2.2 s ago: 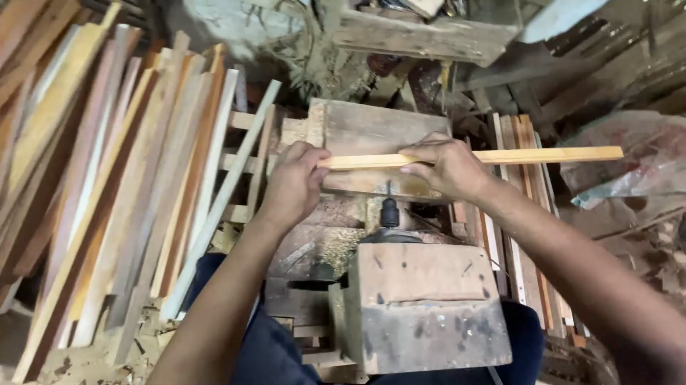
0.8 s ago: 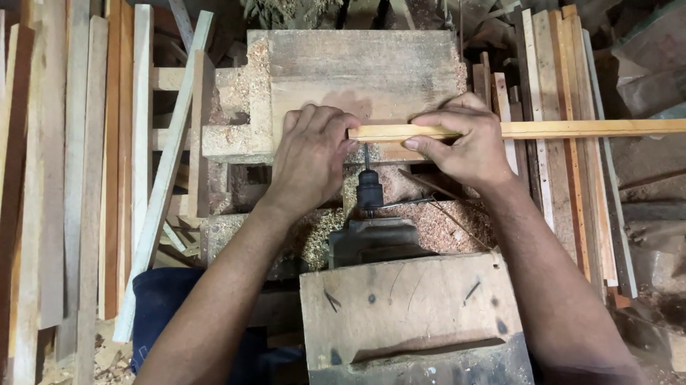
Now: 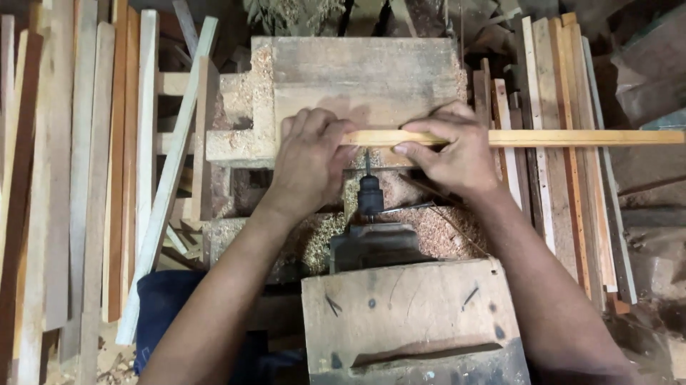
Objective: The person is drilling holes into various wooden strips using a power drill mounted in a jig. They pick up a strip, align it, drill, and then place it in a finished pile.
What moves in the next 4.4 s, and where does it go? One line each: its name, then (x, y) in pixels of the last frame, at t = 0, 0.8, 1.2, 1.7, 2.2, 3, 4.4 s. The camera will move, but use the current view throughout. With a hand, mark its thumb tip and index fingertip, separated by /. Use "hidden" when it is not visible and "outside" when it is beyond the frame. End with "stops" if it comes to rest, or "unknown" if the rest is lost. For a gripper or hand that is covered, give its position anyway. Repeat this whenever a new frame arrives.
yellow-orange wooden strip: (514, 138) (503, 141) (487, 137) (485, 144) (474, 137) (454, 137) (436, 137)
left hand: (355, 148)/(352, 134) (349, 154)/(342, 140) (326, 153)/(324, 137) (327, 156)/(325, 143) (335, 151)/(332, 134) (346, 149)/(337, 128) (342, 150)/(334, 135)

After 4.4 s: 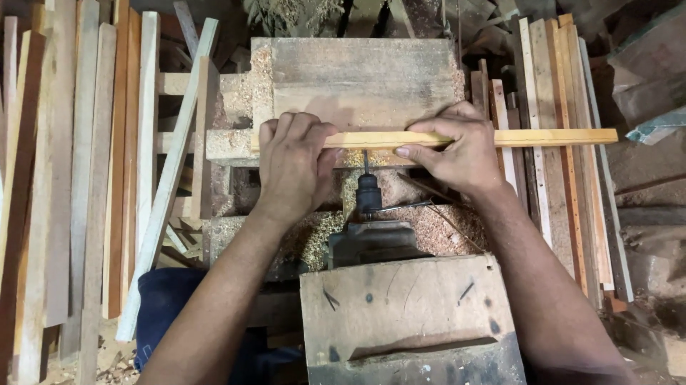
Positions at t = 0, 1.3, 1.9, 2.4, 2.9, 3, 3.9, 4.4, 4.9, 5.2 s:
yellow-orange wooden strip: (434, 138) (405, 132) (397, 138) (386, 131) (379, 138) (379, 137) (360, 138) (359, 140) (343, 137) (339, 143)
left hand: (341, 151)/(333, 136) (325, 147)/(321, 128) (339, 149)/(332, 133) (325, 146)/(322, 129) (343, 150)/(336, 132) (344, 150)/(336, 132) (341, 149)/(332, 130) (337, 152)/(330, 135) (339, 150)/(333, 130) (338, 153)/(332, 136)

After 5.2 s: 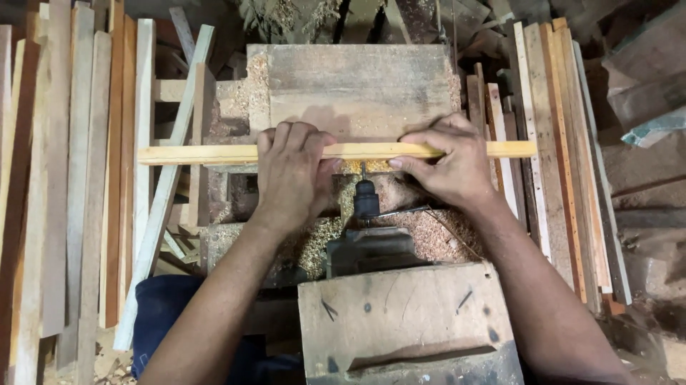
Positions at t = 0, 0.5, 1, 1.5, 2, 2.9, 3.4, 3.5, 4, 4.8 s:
yellow-orange wooden strip: (337, 152) (323, 146) (321, 150) (301, 148) (295, 151) (277, 152) (265, 149) (265, 149) (256, 155) (242, 150)

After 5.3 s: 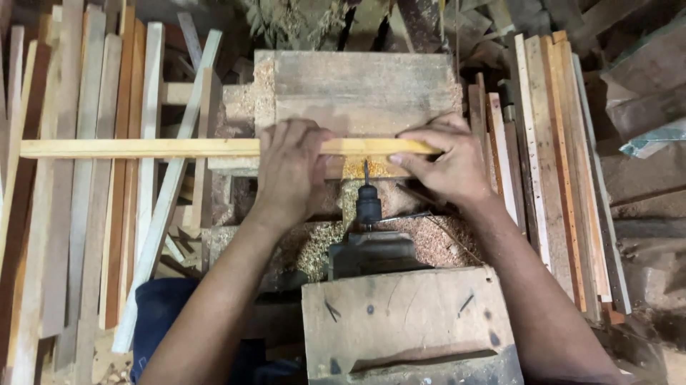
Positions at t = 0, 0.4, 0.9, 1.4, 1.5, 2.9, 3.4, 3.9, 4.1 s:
yellow-orange wooden strip: (234, 148) (227, 154) (219, 155) (206, 154) (205, 154) (185, 153) (164, 149) (158, 155) (163, 157)
left hand: (329, 160)/(331, 142) (344, 160)/(338, 145) (337, 160)/(330, 142) (346, 162)/(339, 145) stops
right hand: (395, 157)/(401, 140) (388, 161)/(397, 142) (387, 157)/(396, 133) (382, 162)/(386, 143) (381, 162)/(385, 143) (387, 165)/(386, 147) (381, 159)/(380, 138) (378, 162)/(376, 144) (378, 162)/(379, 147)

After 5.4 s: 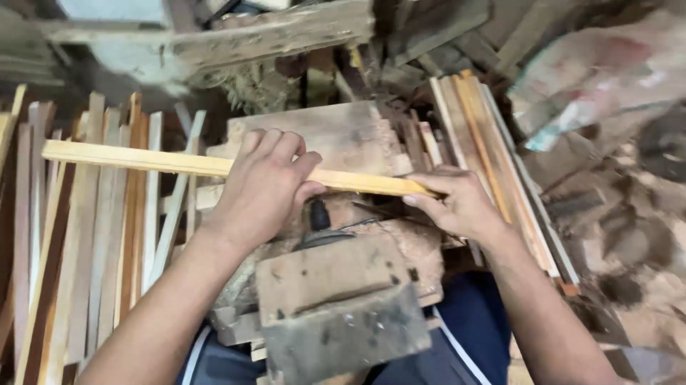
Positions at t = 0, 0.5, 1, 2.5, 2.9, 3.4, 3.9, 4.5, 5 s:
yellow-orange wooden strip: (241, 169) (534, 103) (535, 152) hidden (481, 172) stops
pale white wooden strip: (177, 203) (177, 203) (177, 203) (165, 233) (132, 216) (265, 169) (401, 157) (434, 159) (436, 160)
left hand: (321, 187)/(315, 165) (542, 161)/(538, 144) (536, 224)/(529, 204) (142, 303)/(131, 298) (63, 353)/(39, 352) (103, 257)/(92, 242) (280, 189)/(279, 179) (308, 188)/(309, 175) (309, 188)/(310, 176)
right hand: (411, 197)/(405, 181) (543, 223)/(558, 211) (556, 234)/(560, 228) (127, 286)/(112, 273) (69, 321)/(50, 315) (201, 215)/(185, 201) (358, 176)/(351, 159) (344, 182)/(344, 167) (344, 181)/(345, 167)

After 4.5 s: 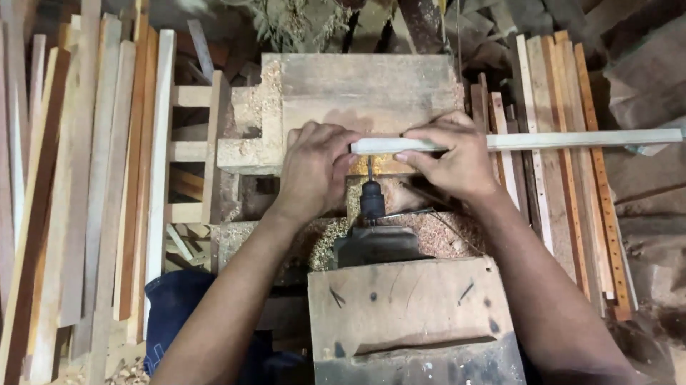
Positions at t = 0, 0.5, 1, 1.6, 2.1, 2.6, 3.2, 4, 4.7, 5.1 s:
pale white wooden strip: (517, 141) (520, 143) (501, 146) (500, 149) (483, 143) (472, 142) (468, 149) (451, 149) (435, 145) (432, 141)
left hand: (353, 157)/(357, 141) (355, 158)/(359, 143) (354, 158)/(351, 140) (351, 161)/(348, 150) (330, 160)/(331, 147) (350, 155)/(349, 141) (345, 161)/(344, 150) (321, 168)/(327, 151) (346, 159)/(339, 141) (340, 156)/(334, 141)
right hand: (400, 156)/(405, 137) (400, 155)/(406, 137) (387, 155)/(392, 139) (385, 159)/(391, 140) (406, 157)/(414, 137) (396, 154)/(401, 138) (389, 159)/(396, 140) (403, 160)/(412, 141) (390, 156)/(398, 140) (392, 155)/(399, 130)

